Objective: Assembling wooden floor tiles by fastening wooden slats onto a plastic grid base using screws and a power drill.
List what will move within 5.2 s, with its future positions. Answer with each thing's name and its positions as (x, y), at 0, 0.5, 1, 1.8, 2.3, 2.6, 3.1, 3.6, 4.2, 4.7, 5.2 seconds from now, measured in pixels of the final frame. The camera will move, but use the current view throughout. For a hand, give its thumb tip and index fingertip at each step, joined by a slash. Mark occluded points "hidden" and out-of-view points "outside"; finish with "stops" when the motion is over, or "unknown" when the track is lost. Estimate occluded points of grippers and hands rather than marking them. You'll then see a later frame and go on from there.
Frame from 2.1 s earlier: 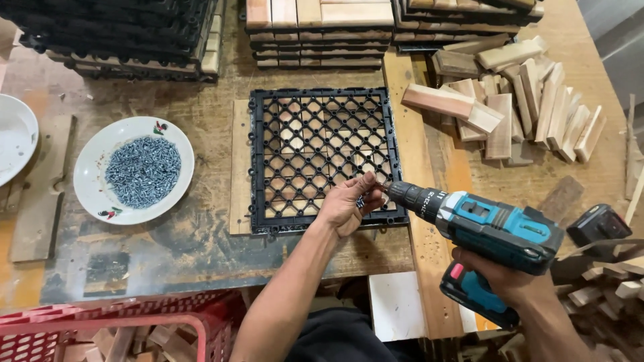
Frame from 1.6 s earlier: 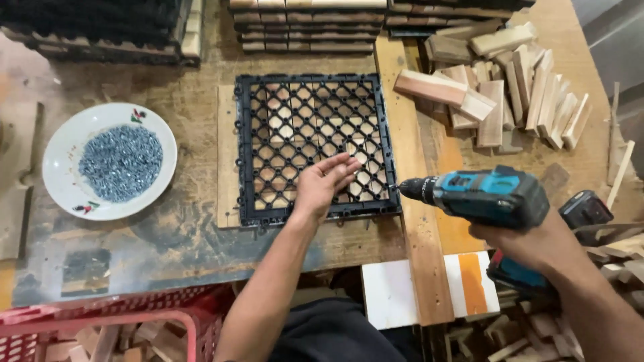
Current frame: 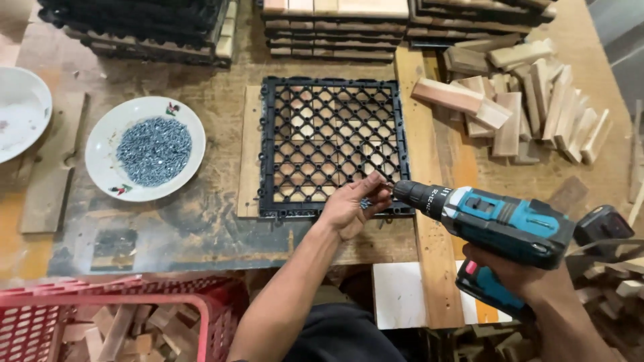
blue and black cordless drill: (498, 224) (489, 226) (476, 190) (426, 153) (475, 207) (458, 233) (448, 237) (459, 201) (463, 203) (466, 225) (444, 189)
handful of small silver screws: (364, 203) (365, 203) hidden hidden (317, 201) (328, 209) (338, 204) (309, 198) (335, 205) (336, 203) (307, 191)
left hand: (374, 174)/(379, 181) (369, 171)/(379, 180) (339, 187)/(351, 173) (334, 173)/(342, 166) (322, 183)/(329, 176) (334, 180)/(342, 176) (340, 170)/(348, 170) (305, 174)/(320, 173) (344, 175)/(353, 181) (342, 175)/(352, 179) (307, 176)/(319, 167)
right hand: (465, 248)/(473, 241) (458, 253)/(458, 215) (468, 221)/(471, 186) (440, 183)/(440, 175) (456, 236)/(479, 199) (430, 252)/(434, 228) (429, 258)/(433, 217) (440, 231)/(450, 198) (437, 232)/(455, 204) (441, 246)/(445, 213) (427, 222)/(424, 190)

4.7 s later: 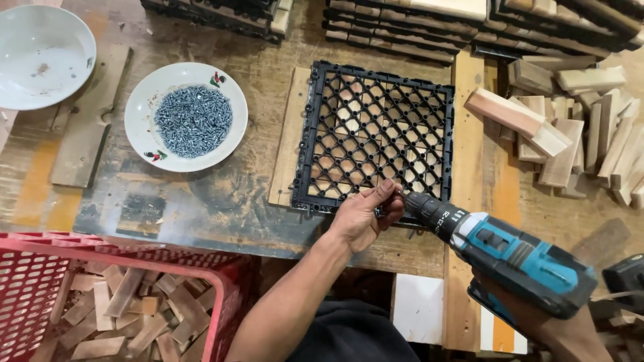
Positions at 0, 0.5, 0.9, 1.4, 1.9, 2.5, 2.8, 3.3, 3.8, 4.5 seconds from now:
blue and black cordless drill: (513, 259) (505, 221) (470, 209) (451, 200) (504, 246) (470, 230) (459, 213) (423, 181) (443, 217) (442, 266)
handful of small silver screws: (378, 211) (348, 193) (343, 192) (347, 202) (352, 212) (332, 219) (323, 193) hidden hidden (331, 236)
left hand: (391, 183)/(399, 189) (353, 178)/(365, 169) (350, 175)/(356, 166) (356, 174)/(359, 167) (365, 180)/(373, 185) (340, 193)/(355, 196) (328, 176)/(334, 168) (326, 170)/(331, 166) (322, 184)/(332, 176) (335, 204)/(344, 209)
right hand: (482, 275)/(491, 242) (479, 252)/(479, 217) (469, 245)/(469, 201) (462, 226)/(443, 195) (466, 269)/(476, 239) (458, 257)/(453, 225) (451, 243)/(448, 212) (425, 215)/(418, 191) (435, 251)/(438, 204) (426, 290)/(420, 231)

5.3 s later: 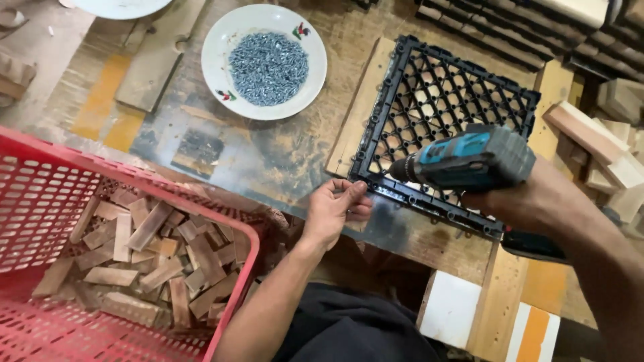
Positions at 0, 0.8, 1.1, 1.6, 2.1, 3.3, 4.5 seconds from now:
blue and black cordless drill: (465, 161) (505, 198) (514, 212) (507, 158) (468, 100) (525, 200) (486, 93)
handful of small silver screws: hidden (355, 174) (369, 179) (363, 176) hidden (373, 167) hidden
left hand: (364, 186)/(360, 190) (365, 152)/(368, 147) (379, 144)/(387, 151) (372, 165)/(382, 148) (364, 153)/(372, 142) (389, 135)/(393, 136) (380, 129)/(388, 123)
right hand: (463, 204)/(460, 149) (474, 227)/(491, 182) (476, 236)/(495, 189) (483, 191)/(502, 139) (465, 146)/(465, 107) (478, 217)/(495, 183) (472, 134)/(470, 101)

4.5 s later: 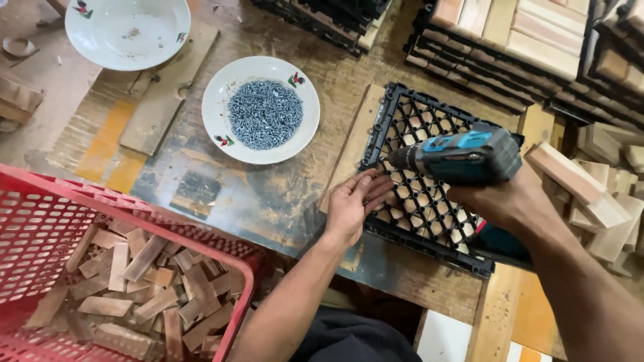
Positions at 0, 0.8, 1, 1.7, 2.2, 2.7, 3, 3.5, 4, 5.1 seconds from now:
blue and black cordless drill: (463, 157) (433, 148) (478, 181) (503, 239) (485, 132) (450, 101) (445, 100) (503, 177) (532, 230) (488, 132)
left hand: (368, 178)/(377, 171) (370, 175)/(375, 174) (374, 167)/(377, 168) (395, 171)/(396, 182) (390, 182)/(397, 167) (392, 188)/(400, 170) (398, 184)/(406, 176) (393, 172)/(394, 163) (413, 164)/(420, 172) (418, 186)/(425, 179)
right hand: (451, 195)/(450, 161) (450, 179)/(441, 157) (461, 220)/(481, 162) (482, 260)/(490, 213) (465, 174)/(470, 158) (454, 144)/(451, 122) (450, 143)/(447, 121) (474, 208)/(491, 188) (493, 251)/(507, 219) (481, 171)/(481, 147)

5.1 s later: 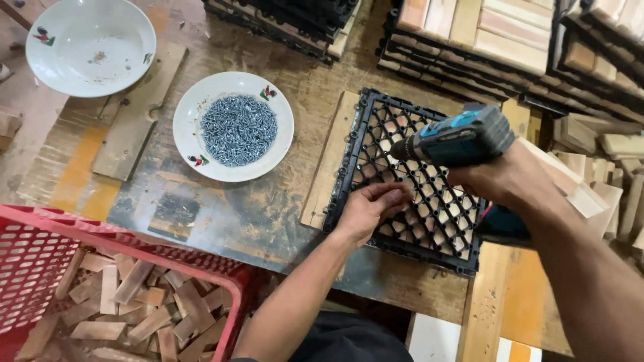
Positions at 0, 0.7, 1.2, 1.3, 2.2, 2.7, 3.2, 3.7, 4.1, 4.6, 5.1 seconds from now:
blue and black cordless drill: (458, 139) (443, 130) (516, 216) (519, 221) (521, 159) (492, 116) (475, 140) (545, 267) (543, 276) (551, 235) (542, 177)
left hand: (397, 193)/(404, 185) (394, 181)/(397, 181) (396, 164)/(399, 169) (398, 163)/(403, 173) (405, 205)/(417, 176) (405, 212)/(412, 182) (400, 197)/(406, 186) (414, 188)/(417, 186) (428, 187)/(423, 192) (442, 186)/(435, 188) (446, 201)/(410, 143)
right hand: (453, 178)/(452, 153) (452, 172)/(451, 144) (478, 239)/(497, 209) (482, 241)/(502, 207) (499, 198)/(508, 179) (493, 166)/(491, 152) (480, 183)/(479, 164) (500, 277)/(516, 260) (499, 283)/(511, 272) (517, 257)/(533, 232) (526, 212)/(532, 188)

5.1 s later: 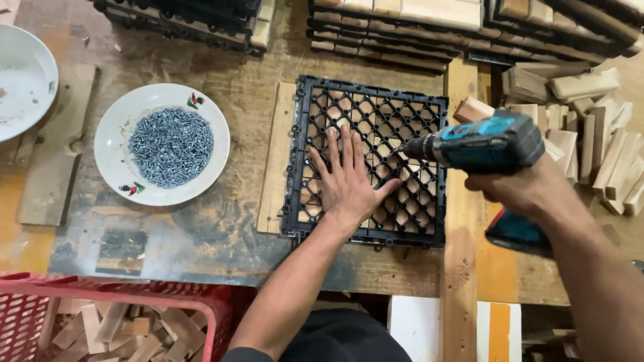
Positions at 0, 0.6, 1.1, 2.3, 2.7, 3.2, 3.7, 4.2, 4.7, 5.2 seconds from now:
blue and black cordless drill: (483, 144) (464, 116) (533, 195) (543, 255) (512, 251) (499, 255) (486, 237) (489, 119) (471, 80) (464, 85)
left hand: (403, 181)/(355, 129) (402, 180)/(357, 131) (393, 180)/(367, 142) (412, 204)/(412, 200) (376, 175)/(383, 177) (375, 181)/(383, 183) (383, 161)/(395, 172) (409, 154)/(362, 106) stops
right hand: (472, 184)/(476, 157) (471, 162)/(469, 140) (503, 226)/(519, 208) (496, 270)/(509, 262) (466, 265)/(482, 254) (463, 273)/(476, 244) (459, 249)/(472, 224) (474, 163)/(484, 156) (473, 131)/(475, 127) (468, 133)/(466, 129)

